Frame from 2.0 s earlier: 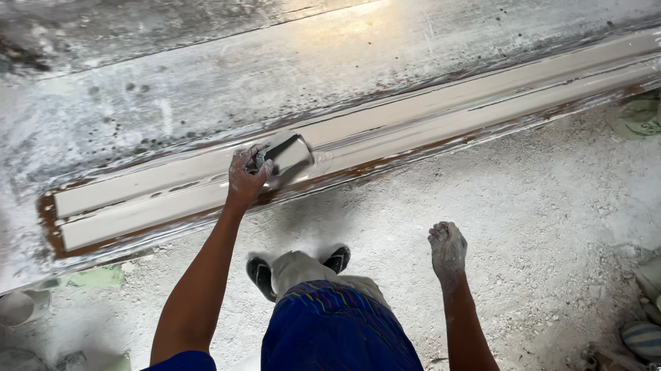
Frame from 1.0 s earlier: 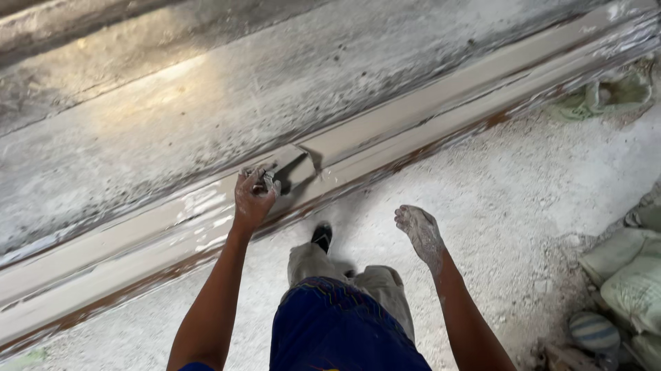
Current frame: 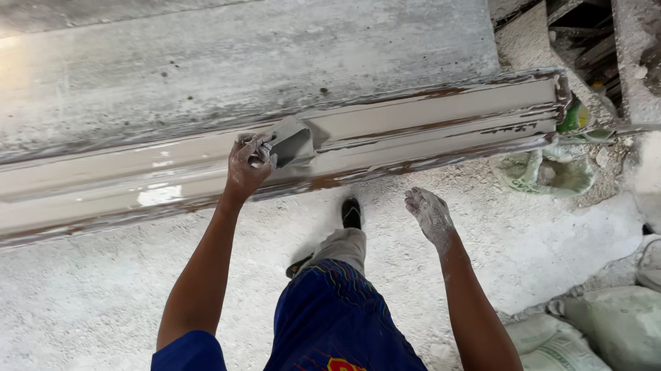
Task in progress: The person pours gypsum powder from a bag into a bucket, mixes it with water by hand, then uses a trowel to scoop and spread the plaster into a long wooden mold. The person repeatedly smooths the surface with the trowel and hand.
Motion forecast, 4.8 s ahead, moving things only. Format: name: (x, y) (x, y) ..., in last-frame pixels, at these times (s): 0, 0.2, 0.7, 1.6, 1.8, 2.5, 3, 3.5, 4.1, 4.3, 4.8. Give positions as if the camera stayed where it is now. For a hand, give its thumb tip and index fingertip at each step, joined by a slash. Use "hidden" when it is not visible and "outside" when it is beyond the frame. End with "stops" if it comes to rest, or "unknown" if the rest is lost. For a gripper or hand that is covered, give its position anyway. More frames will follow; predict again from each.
gray rectangular scoop: (288, 143) (323, 135) (429, 90) (549, 51) (571, 44) (454, 80) (343, 111) (204, 139) (56, 149) outside outside
left hand: (275, 156)/(268, 137) (306, 144)/(302, 126) (400, 114)/(401, 92) (513, 93)/(507, 71) (532, 88)/(529, 64) (441, 110)/(423, 95) (353, 130)/(327, 118) (237, 146)/(206, 138) (111, 153)/(72, 149) (53, 157)/(7, 154) outside
right hand: (425, 190)/(414, 189) (451, 187)/(439, 184) (557, 140)/(544, 138) (525, 103)/(508, 105) (526, 102)/(505, 105) (540, 102)/(522, 104) (641, 70)/(618, 65) (361, 68)/(358, 78) (210, 87)/(214, 99) (169, 97)/(176, 108) (85, 105)/(102, 118)

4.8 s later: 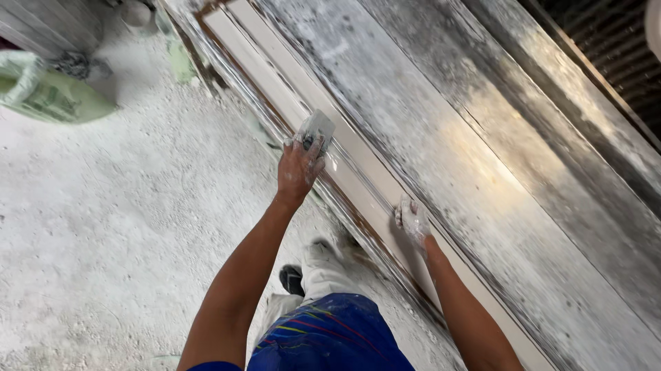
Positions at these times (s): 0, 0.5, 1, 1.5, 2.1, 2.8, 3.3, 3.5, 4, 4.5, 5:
gray rectangular scoop: (316, 132) (244, 53) outside outside outside outside stops
left hand: (323, 156)/(320, 133) (250, 80)/(249, 55) (200, 8)/outside outside outside (214, 6)/outside (187, 11)/outside (175, 11)/outside (151, 37)/(146, 23) (144, 82)/(127, 66) (141, 60)/(130, 45)
right hand: (403, 196)/(400, 212) (307, 110)/(307, 124) (276, 47)/(263, 46) (248, 50)/(243, 65) (293, 124)/(298, 127) (285, 96)/(287, 98) (273, 80)/(276, 79) (273, 91)/(276, 89) (273, 88)/(288, 75) (220, 38)/(220, 13) (205, 34)/(200, 9)

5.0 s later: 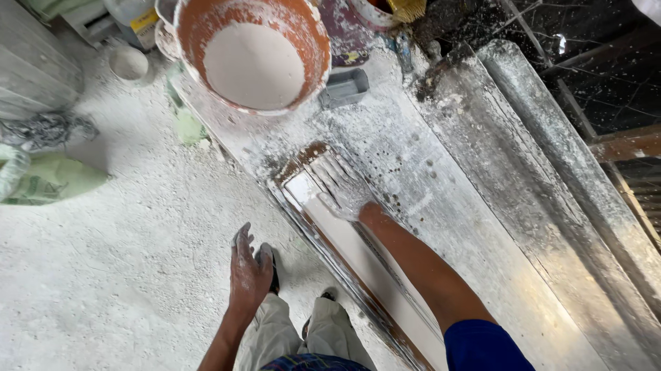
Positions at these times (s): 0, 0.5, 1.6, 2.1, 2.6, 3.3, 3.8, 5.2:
left hand: (265, 248)/(246, 225) (351, 346)/(336, 329) outside outside outside outside outside outside
right hand: (321, 193)/(317, 164) (403, 311)/(404, 276) outside outside outside outside outside outside

